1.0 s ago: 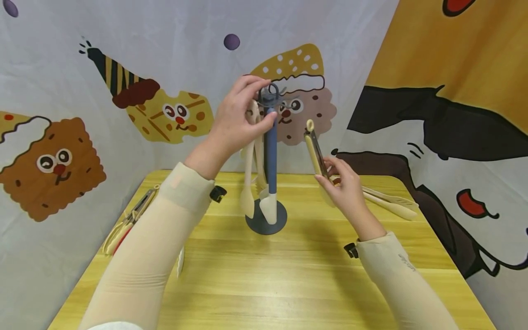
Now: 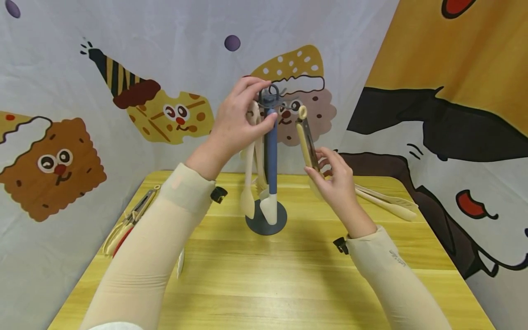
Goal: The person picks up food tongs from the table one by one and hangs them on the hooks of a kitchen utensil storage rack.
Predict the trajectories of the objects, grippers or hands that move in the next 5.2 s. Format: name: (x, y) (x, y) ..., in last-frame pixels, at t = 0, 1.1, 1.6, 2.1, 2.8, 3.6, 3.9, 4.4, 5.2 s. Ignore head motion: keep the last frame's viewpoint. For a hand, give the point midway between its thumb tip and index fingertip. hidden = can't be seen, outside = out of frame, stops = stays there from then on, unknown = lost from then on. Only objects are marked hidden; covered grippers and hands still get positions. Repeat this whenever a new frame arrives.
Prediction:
yellow and steel tongs: (310, 150) (304, 147) (298, 145) (294, 145) (291, 149) (290, 151) (287, 150) (278, 149) (278, 149)
right hand: (311, 160) (304, 156) (298, 155) (295, 155) (290, 155) (289, 154) (288, 153) (296, 153) (322, 167)

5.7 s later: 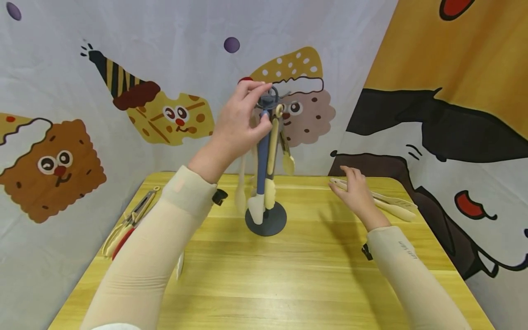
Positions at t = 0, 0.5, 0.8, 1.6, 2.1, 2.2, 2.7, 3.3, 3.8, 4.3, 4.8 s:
cream plastic tongs: (378, 199) (378, 199) (378, 199) (373, 196) (372, 196) (372, 196) (372, 198) (371, 198) (358, 191) (349, 179) (347, 169)
right hand: (337, 175) (353, 177) (362, 181) (381, 198) (388, 204) (388, 203) (389, 202) (389, 205) (374, 201) (364, 193) (362, 189)

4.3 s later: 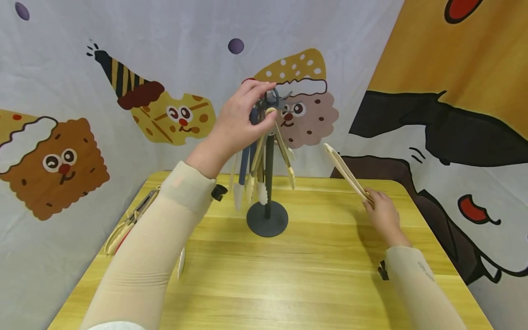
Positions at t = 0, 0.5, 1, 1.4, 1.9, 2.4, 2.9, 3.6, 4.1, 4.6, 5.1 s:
cream plastic tongs: (353, 181) (351, 170) (345, 164) (342, 157) (338, 152) (331, 150) (324, 147) (318, 148) (315, 146) stops
right hand: (367, 196) (364, 192) (358, 187) (353, 182) (345, 180) (337, 181) (330, 180) (326, 181) (323, 179) (321, 179) (325, 176)

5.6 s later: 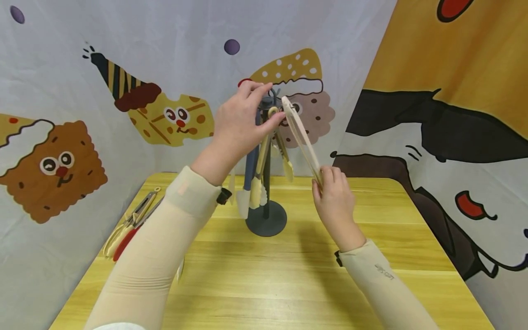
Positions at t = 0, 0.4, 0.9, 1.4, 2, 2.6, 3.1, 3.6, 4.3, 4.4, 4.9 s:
cream plastic tongs: (304, 144) (298, 143) (292, 146) (287, 149) (285, 154) stops
white-tipped steel tongs: (181, 269) (181, 269) (181, 269) (181, 269) (181, 269) (181, 269) (181, 269) (181, 269) (181, 269) (181, 269) (186, 232)
left hand: (281, 99) (281, 99) (281, 99) (281, 99) (279, 98) (272, 94) (244, 96) (211, 146) (193, 201) (192, 206) (185, 211)
right hand: (320, 175) (310, 177) (298, 176) (291, 177) (308, 170) (322, 152) (324, 124) (315, 83) (286, 74) (280, 77) (270, 88)

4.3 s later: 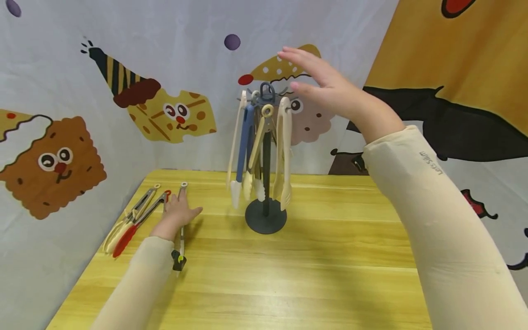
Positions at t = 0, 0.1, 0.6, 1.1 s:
left hand: (192, 198) (191, 203) (185, 208) (182, 221)
right hand: (286, 70) (280, 73) (271, 84) (265, 84)

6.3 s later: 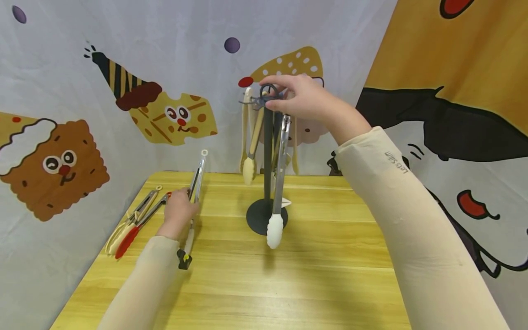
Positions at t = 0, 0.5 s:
left hand: (193, 197) (192, 185)

